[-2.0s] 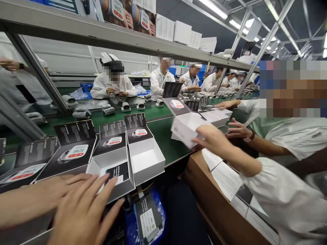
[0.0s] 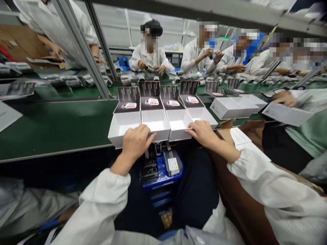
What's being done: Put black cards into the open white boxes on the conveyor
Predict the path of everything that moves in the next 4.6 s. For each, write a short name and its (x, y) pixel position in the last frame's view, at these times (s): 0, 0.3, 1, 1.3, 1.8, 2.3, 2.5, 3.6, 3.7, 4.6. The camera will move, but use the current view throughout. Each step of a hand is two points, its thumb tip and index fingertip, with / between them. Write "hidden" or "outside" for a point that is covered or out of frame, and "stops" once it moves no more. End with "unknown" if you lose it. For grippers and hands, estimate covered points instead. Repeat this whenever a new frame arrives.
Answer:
open white box with black lid: (125, 125) (125, 127) (114, 131) stops
open white box with black lid: (155, 121) (147, 127) stops
open white box with black lid: (179, 121) (173, 126) stops
open white box with black lid: (201, 118) (202, 122) (192, 125) stops
black cards: hidden hidden (168, 171) (120, 138) (119, 135) stops
black cards: hidden hidden hidden hidden hidden (171, 165) (162, 166) (144, 131) stops
black cards: hidden hidden hidden hidden hidden hidden hidden (171, 164) (173, 165) (165, 131)
left hand: (155, 135)/(149, 135) (147, 148)/(148, 140) (147, 182)/(156, 175) (117, 162)/(105, 155) (144, 173)/(149, 167) (143, 183)/(156, 175) (153, 174)/(162, 170) (143, 186)/(153, 175) (144, 186)/(153, 177) (144, 178)/(152, 166)
right hand: (185, 131)/(188, 130) (184, 142)/(182, 135) (168, 169)/(170, 172) (136, 140)/(126, 136) (173, 168)/(172, 164) (173, 173)/(175, 174) (171, 165)/(165, 163) (176, 174)/(174, 172) (177, 172)/(176, 175) (178, 140)/(174, 137)

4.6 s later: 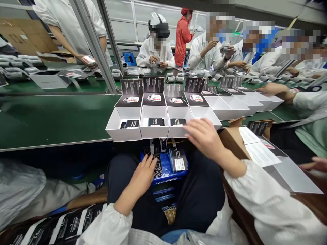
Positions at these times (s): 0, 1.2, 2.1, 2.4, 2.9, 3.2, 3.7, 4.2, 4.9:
open white box with black lid: (204, 117) (204, 117) (96, 111) (93, 110) (90, 108) stops
open white box with black lid: hidden hidden (208, 105) (208, 105) (165, 103) (126, 113) (115, 119) stops
open white box with black lid: hidden hidden (229, 102) (229, 102) (188, 106) (155, 113) (145, 117) stops
open white box with black lid: hidden hidden (253, 96) (249, 98) (209, 106) (179, 112) (172, 115) stops
open white box with black lid: hidden hidden hidden (268, 93) (230, 104) (203, 111) (195, 114) stops
black cards: (178, 160) (199, 113) (94, 111) stops
left hand: (149, 169)/(157, 158) (155, 148)/(160, 139) unknown
right hand: (186, 133)/(182, 129) (209, 121)/(201, 115) (117, 130)/(117, 108) (240, 93)/(241, 86) (216, 112)/(214, 114) (187, 123)/(188, 121) (191, 148)/(185, 146) (182, 145)/(171, 135) (187, 146)/(176, 135)

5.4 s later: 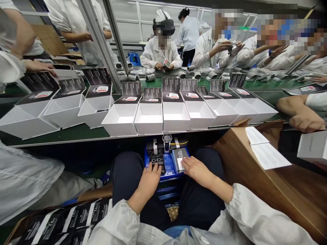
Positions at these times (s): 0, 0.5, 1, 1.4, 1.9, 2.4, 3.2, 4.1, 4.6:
black cards: (180, 160) (162, 168) (112, 119) (115, 122) stops
black cards: hidden hidden hidden (178, 161) (180, 161) (139, 117) (143, 119) stops
black cards: hidden hidden hidden hidden hidden (176, 161) (181, 163) (163, 116) (163, 116)
left hand: (153, 174)/(161, 167) (154, 170)/(163, 161) (139, 169)/(145, 166) (155, 175)/(162, 164) (152, 174)/(164, 165) (148, 158)/(152, 148) (153, 174)/(164, 167) (153, 174)/(161, 166) (173, 166)/(181, 158)
right hand: (184, 169)/(180, 165) (174, 165)/(168, 165) (122, 125)/(119, 121) (180, 164)/(180, 160) (183, 164)/(184, 166) (151, 123)/(146, 118) (185, 167)/(183, 169) (183, 169)/(179, 166) (184, 165)/(177, 163)

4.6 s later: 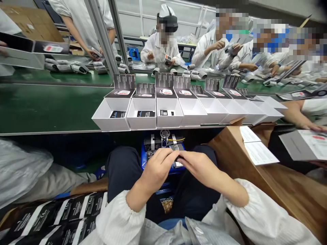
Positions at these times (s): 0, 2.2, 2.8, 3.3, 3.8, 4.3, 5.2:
open white box with black lid: (214, 110) (214, 110) (214, 110) (214, 110) (214, 110) (214, 110) (131, 111)
open white box with black lid: (231, 109) (231, 109) (231, 109) (231, 109) (231, 109) (231, 109) (158, 112)
open white box with black lid: (249, 108) (249, 108) (249, 108) (249, 108) (249, 108) (249, 108) (182, 113)
black cards: (178, 158) (182, 111) stops
black cards: hidden (178, 154) (180, 153) (151, 138) (121, 124) (90, 108) (90, 108)
black cards: hidden hidden hidden (181, 150) (178, 152) (217, 116) (118, 108)
left hand: (170, 159)/(179, 151) (151, 168)/(158, 161) (182, 157)/(187, 149) (149, 166)/(157, 156) (152, 161)/(159, 158) (191, 146)/(198, 136) unknown
right hand: (181, 158)/(174, 156) (181, 163)/(181, 165) (194, 150)/(186, 147) (203, 133)/(199, 129) (179, 160)/(182, 162) (236, 121)/(225, 117) (180, 125)/(174, 124)

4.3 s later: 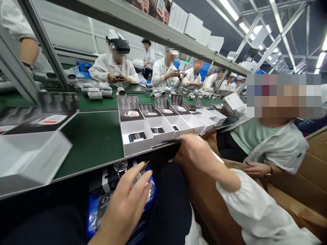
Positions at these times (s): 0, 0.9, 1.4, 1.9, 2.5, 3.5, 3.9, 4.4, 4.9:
open white box with black lid: (159, 129) (54, 159) hidden hidden hidden outside stops
open white box with black lid: (178, 125) (106, 146) outside stops
open white box with black lid: (193, 123) (142, 137) (17, 147) (23, 151) stops
open white box with black lid: hidden (177, 113) (177, 113) (158, 124) (156, 119) (68, 149) (74, 150) stops
open white box with black lid: hidden hidden (181, 108) (181, 108) (181, 108) (118, 142) (124, 141) stops
open white box with black lid: hidden hidden (196, 115) (196, 115) (198, 111) (148, 137) (151, 137) stops
open white box with black lid: hidden hidden (206, 113) (206, 113) (206, 113) (170, 133) stops
black cards: (168, 142) (33, 154) stops
black cards: hidden hidden hidden hidden hidden hidden (141, 193) (141, 194) (75, 146)
right hand: (187, 142)/(178, 139) (136, 155)/(130, 155) (81, 166)/(65, 151) (152, 135)/(151, 130) (180, 118)/(177, 114) (151, 156)/(150, 148) (147, 199)/(143, 201) (146, 202)/(149, 205) (73, 163)/(56, 159)

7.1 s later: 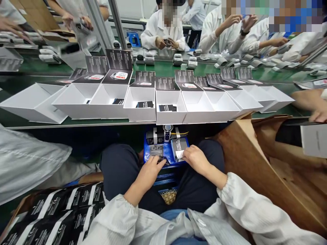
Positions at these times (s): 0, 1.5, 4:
black cards: (180, 150) (192, 107) (192, 107)
black cards: hidden (180, 148) (149, 119)
left hand: (156, 167)/(165, 161) (150, 168)/(162, 161) (24, 240)/(50, 219)
right hand: (183, 156)/(185, 159) (182, 157)/(179, 155) (159, 183)/(150, 181)

